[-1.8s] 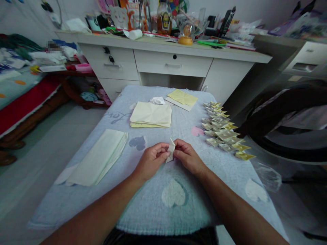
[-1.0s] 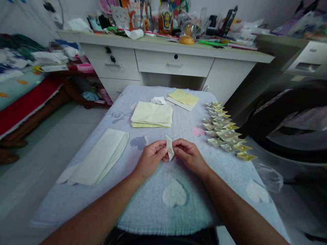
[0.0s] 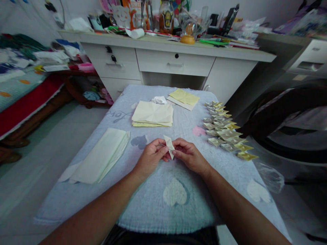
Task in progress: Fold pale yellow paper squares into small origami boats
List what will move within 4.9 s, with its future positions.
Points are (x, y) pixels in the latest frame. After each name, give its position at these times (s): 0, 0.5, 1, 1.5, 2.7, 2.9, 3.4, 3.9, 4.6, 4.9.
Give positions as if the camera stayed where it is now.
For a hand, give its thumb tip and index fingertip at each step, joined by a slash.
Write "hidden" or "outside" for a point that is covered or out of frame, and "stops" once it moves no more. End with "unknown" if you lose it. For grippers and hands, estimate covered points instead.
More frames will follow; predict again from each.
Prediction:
small pale yellow origami boat: (170, 147) (170, 150) (172, 153) (170, 153) (167, 148) (167, 148) (211, 116) (223, 112) (223, 112) hidden
left hand: (170, 146)/(169, 146) (169, 150)/(167, 142) (168, 147)/(169, 147) (167, 144)/(167, 148) (163, 144)/(164, 147) (163, 143)/(164, 147) (162, 142)/(164, 145) (163, 143)/(165, 146) stops
right hand: (173, 152)/(169, 150) (175, 153)/(170, 152) (175, 153)/(170, 153) (175, 150)/(171, 150) (178, 150)/(175, 152) (178, 148)/(175, 151) (221, 119)/(217, 119) (231, 111)/(227, 111) (232, 108)/(229, 109) (199, 114)/(196, 116)

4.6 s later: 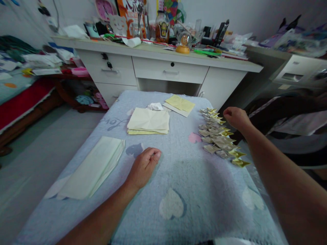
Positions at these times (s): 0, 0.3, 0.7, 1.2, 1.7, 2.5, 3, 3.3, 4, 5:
pale yellow paper square: (149, 119) (149, 119) (149, 119) (148, 120) (147, 132) (164, 156) (165, 150) (167, 150) (168, 147) (169, 148)
left hand: (160, 153)/(162, 156) (160, 153)/(163, 155) (159, 152)/(162, 156) (160, 153)/(162, 156) (149, 143)/(146, 139) (158, 152)/(159, 144) (149, 150)/(144, 133) (165, 180)/(159, 140) (160, 156)/(161, 154) (158, 154)/(161, 145)
right hand: (226, 115)/(223, 116) (195, 121)/(192, 123) (163, 131)/(161, 123) (162, 128)/(160, 129) (161, 144)/(160, 145) (176, 158)/(174, 150) (180, 150)/(177, 151) (180, 150)/(178, 150) (181, 150)/(179, 152) (179, 150)/(184, 155)

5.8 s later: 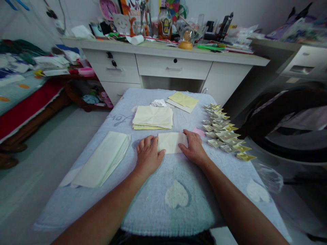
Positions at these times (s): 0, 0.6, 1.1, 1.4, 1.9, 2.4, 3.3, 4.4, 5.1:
left hand: (163, 150)/(158, 139) (166, 149)/(158, 133) (165, 147)/(159, 133) (163, 144)/(155, 132) (164, 145)/(164, 140) (164, 145)/(164, 137) (163, 147)/(164, 139) (164, 149)/(168, 143) (162, 149)/(167, 142)
right hand: (180, 144)/(183, 130) (184, 142)/(185, 135) (187, 140)/(187, 138) (185, 141)/(188, 142) (184, 145)/(188, 144) (183, 144)/(186, 147) (181, 148)/(181, 140) (174, 166)/(168, 160) (176, 168)/(169, 164)

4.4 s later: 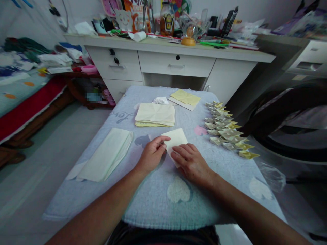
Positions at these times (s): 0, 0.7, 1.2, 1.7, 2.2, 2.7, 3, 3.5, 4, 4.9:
left hand: (166, 146)/(170, 140) (164, 145)/(169, 139) (163, 148)/(169, 146) (162, 151)/(169, 152) (160, 145)/(160, 133) (168, 146)/(163, 132) (169, 145)/(164, 133) (169, 147)/(164, 132) (162, 150)/(164, 137) (167, 155)/(169, 155)
right hand: (176, 162)/(170, 156) (178, 165)/(171, 161) (179, 163)/(172, 158) (181, 158)/(176, 158) (183, 158)/(180, 160) (181, 160)/(179, 163) (181, 161)/(178, 164) (179, 162)/(176, 165) (177, 162)/(174, 163) (178, 155)/(180, 160)

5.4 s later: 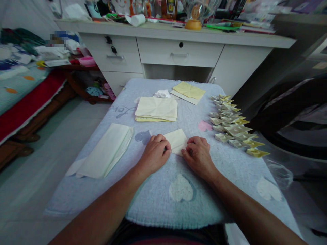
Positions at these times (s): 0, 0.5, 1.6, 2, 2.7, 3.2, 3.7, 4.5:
pale yellow paper square: (177, 142) (177, 142) (177, 140) (179, 142) (180, 143) (177, 142) (180, 141) (176, 152)
left hand: (169, 150)/(170, 151) (169, 149)/(170, 151) (172, 150)/(170, 150) (171, 150)/(170, 150) (173, 150)/(171, 148) (172, 150)/(167, 129) (174, 146)/(158, 122) (170, 144)/(170, 133)
right hand: (183, 149)/(186, 155) (183, 149)/(187, 155) (179, 159)/(174, 155) (187, 167)/(183, 159) (190, 151)/(190, 150) (182, 143)/(185, 126) (184, 138)/(183, 132) (184, 139)/(184, 137)

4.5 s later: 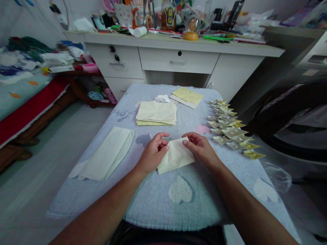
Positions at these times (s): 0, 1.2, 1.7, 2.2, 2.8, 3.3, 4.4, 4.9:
pale yellow paper square: (176, 154) (173, 160) stops
left hand: (169, 147)/(169, 136) (171, 150)/(173, 146) (171, 150)/(174, 144) (170, 150)/(173, 144) (171, 150)/(175, 145) (169, 150)/(175, 146) (169, 152)/(175, 142) (169, 152)/(176, 147)
right hand: (183, 142)/(183, 139) (181, 155)/(176, 152) (180, 156)/(175, 152) (180, 157)/(174, 152) (180, 159)/(174, 152) (180, 161)/(175, 151) (179, 163)/(174, 155) (179, 163)/(174, 154)

